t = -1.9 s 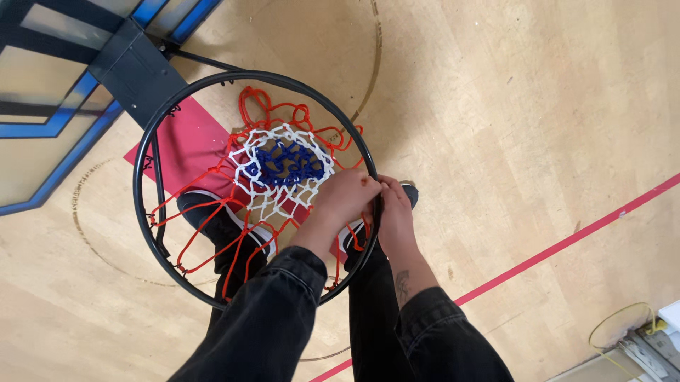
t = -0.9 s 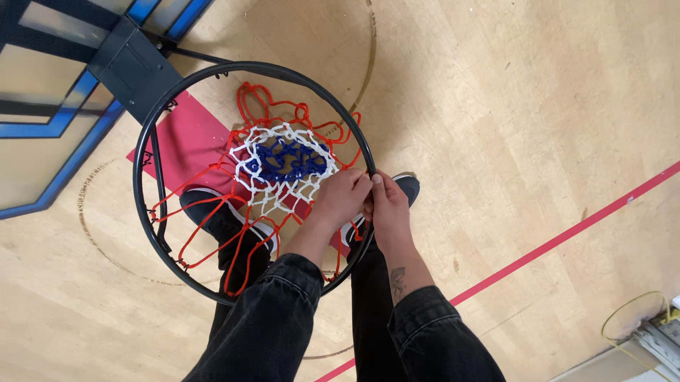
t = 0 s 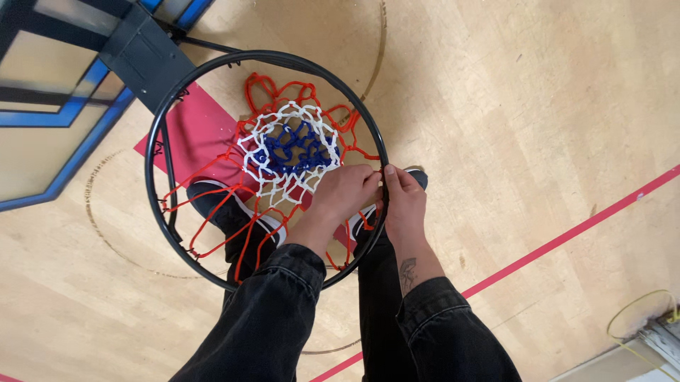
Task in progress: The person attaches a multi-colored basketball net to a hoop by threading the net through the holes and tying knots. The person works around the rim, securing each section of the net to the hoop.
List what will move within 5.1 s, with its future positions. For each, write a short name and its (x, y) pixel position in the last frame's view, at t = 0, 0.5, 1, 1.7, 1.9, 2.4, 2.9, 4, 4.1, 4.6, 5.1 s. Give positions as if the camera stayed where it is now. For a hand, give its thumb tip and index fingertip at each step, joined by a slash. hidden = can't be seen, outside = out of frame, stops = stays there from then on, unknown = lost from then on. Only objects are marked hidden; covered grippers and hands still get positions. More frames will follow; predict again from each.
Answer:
left hand: (379, 174)/(364, 189) (380, 192)/(358, 209) (342, 166)/(351, 145) (356, 167)/(351, 177) (344, 177)/(355, 162) (324, 193)/(330, 189) (299, 163)/(287, 144) (301, 164)/(287, 154) (300, 179)/(294, 172) (300, 191)/(307, 177) (299, 161)/(291, 164)

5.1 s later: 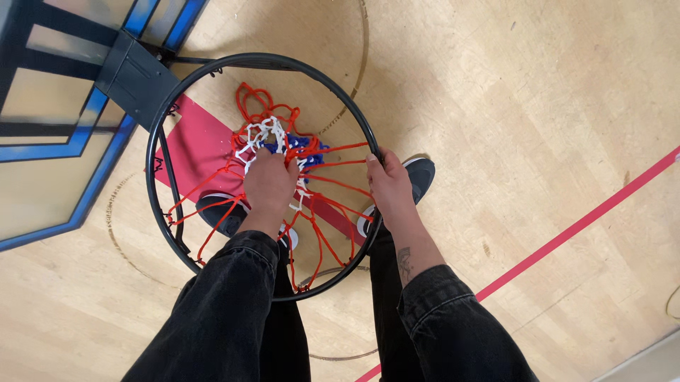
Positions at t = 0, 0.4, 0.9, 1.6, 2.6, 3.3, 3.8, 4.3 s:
red, white and blue basketball net: (276, 161) (281, 162) (268, 167) (216, 165) (270, 142) (275, 126) stops
left hand: (290, 160)/(283, 165) (310, 164)/(313, 157) (253, 122)/(266, 131) (229, 157)/(242, 145) (333, 117)/(329, 118) (337, 105)/(336, 108) (335, 103)/(334, 97) (337, 105)/(334, 97)
right hand: (372, 158)/(369, 150) (373, 157)/(370, 149) (366, 159)/(382, 132) (360, 149)/(378, 140) (356, 131)/(359, 122) (351, 100)/(340, 94) (348, 98)/(342, 99) (344, 98)/(343, 103)

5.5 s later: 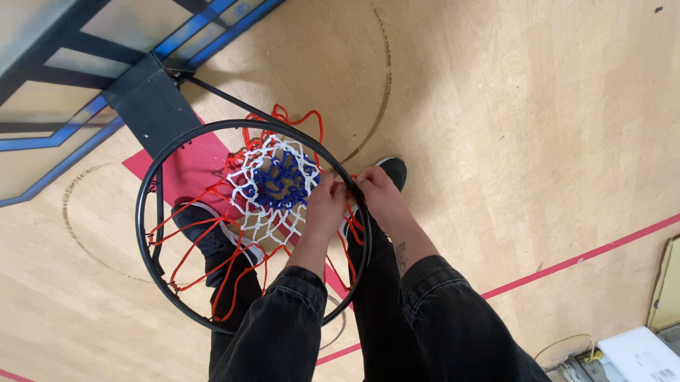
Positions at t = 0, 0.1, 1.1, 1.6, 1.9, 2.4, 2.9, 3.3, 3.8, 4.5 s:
red, white and blue basketball net: (275, 191) (273, 190) (268, 194) (260, 200) (259, 203) (256, 209) stops
left hand: (348, 186)/(346, 174) (346, 182)/(346, 179) (340, 187)/(337, 193) (330, 187)/(331, 201) (338, 189)/(334, 201) (339, 190)/(339, 202) (345, 197)/(342, 204) (340, 201)/(339, 205) (338, 206)/(338, 210) (317, 215)/(316, 203)

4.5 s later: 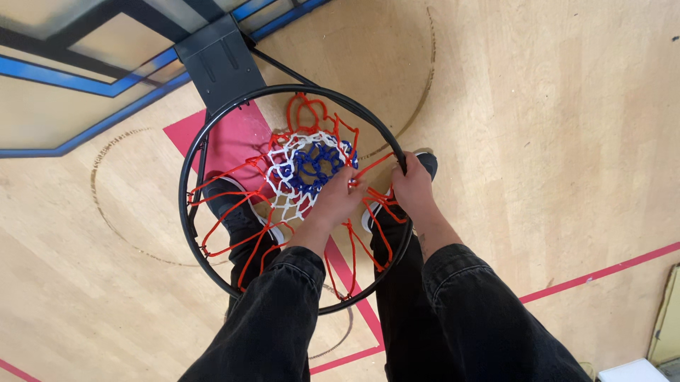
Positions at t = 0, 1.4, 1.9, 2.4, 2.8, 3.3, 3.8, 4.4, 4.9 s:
left hand: (364, 187)/(362, 178) (317, 219)/(317, 199) (315, 213)/(304, 203) (299, 208)/(305, 189) (290, 209)/(299, 189) (302, 235)/(306, 215) (250, 275)/(246, 260) (302, 329)/(294, 306) (303, 325)/(293, 309)
right hand: (395, 167)/(395, 156) (395, 164)/(393, 155) (394, 167)/(394, 158) (397, 171)/(398, 157) (399, 190)/(401, 181) (394, 191)/(407, 180) (395, 197)/(420, 180) (396, 199)/(420, 182) (392, 237)/(416, 218)

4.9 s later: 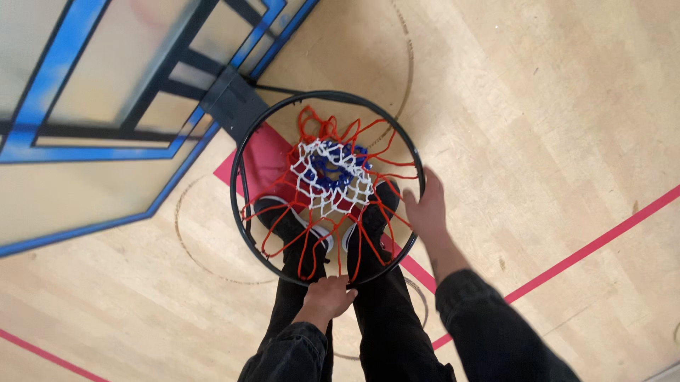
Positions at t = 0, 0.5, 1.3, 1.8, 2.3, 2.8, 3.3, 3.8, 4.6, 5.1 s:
left hand: (356, 292)/(346, 283) (350, 289)/(341, 287) (240, 198)/(244, 190) (281, 202)/(284, 189) (302, 237)/(302, 220) (287, 232)/(291, 218) (234, 196)/(240, 184) (258, 222)/(263, 209) (277, 257)/(280, 244) (258, 240)/(261, 228)
right hand: (408, 191)/(426, 168) (392, 253)/(411, 246) (380, 245)/(413, 248) (382, 246)/(417, 247) (401, 255)/(410, 251) (396, 252)/(411, 250) (391, 256)/(406, 255) (380, 255)/(406, 254) (380, 261)/(400, 256) (368, 270)/(376, 268)

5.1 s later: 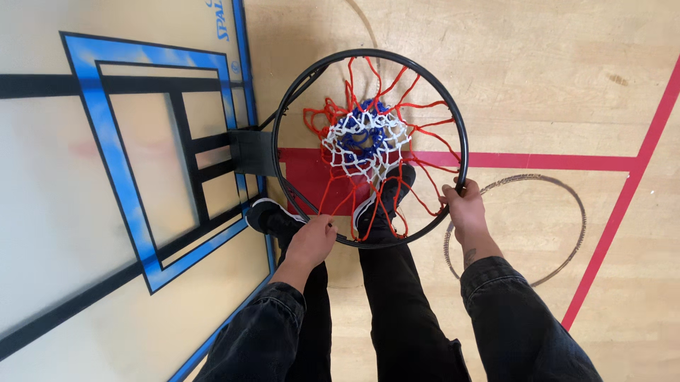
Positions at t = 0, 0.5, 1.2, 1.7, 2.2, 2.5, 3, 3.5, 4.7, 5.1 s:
red, white and blue basketball net: (367, 141) (367, 141) (367, 141) (375, 143) (371, 136) (372, 134) (340, 132) (342, 140) (358, 138) (360, 138)
left hand: (333, 228)/(332, 220) (318, 221)/(318, 215) (294, 207)/(299, 197) (289, 202)/(295, 196) (293, 202)/(302, 199) (292, 202)/(298, 199) (288, 201)/(296, 198) (287, 202)/(295, 198) (283, 213)/(280, 204) (288, 212)/(284, 201)
right hand: (445, 188)/(455, 182) (431, 175)/(451, 156) (334, 187)/(334, 169) (327, 195)/(337, 185) (345, 167)/(348, 157) (354, 159)/(357, 160) (313, 138)/(311, 127) (337, 159)/(355, 167) (303, 200)/(301, 195) (307, 203)/(302, 199)

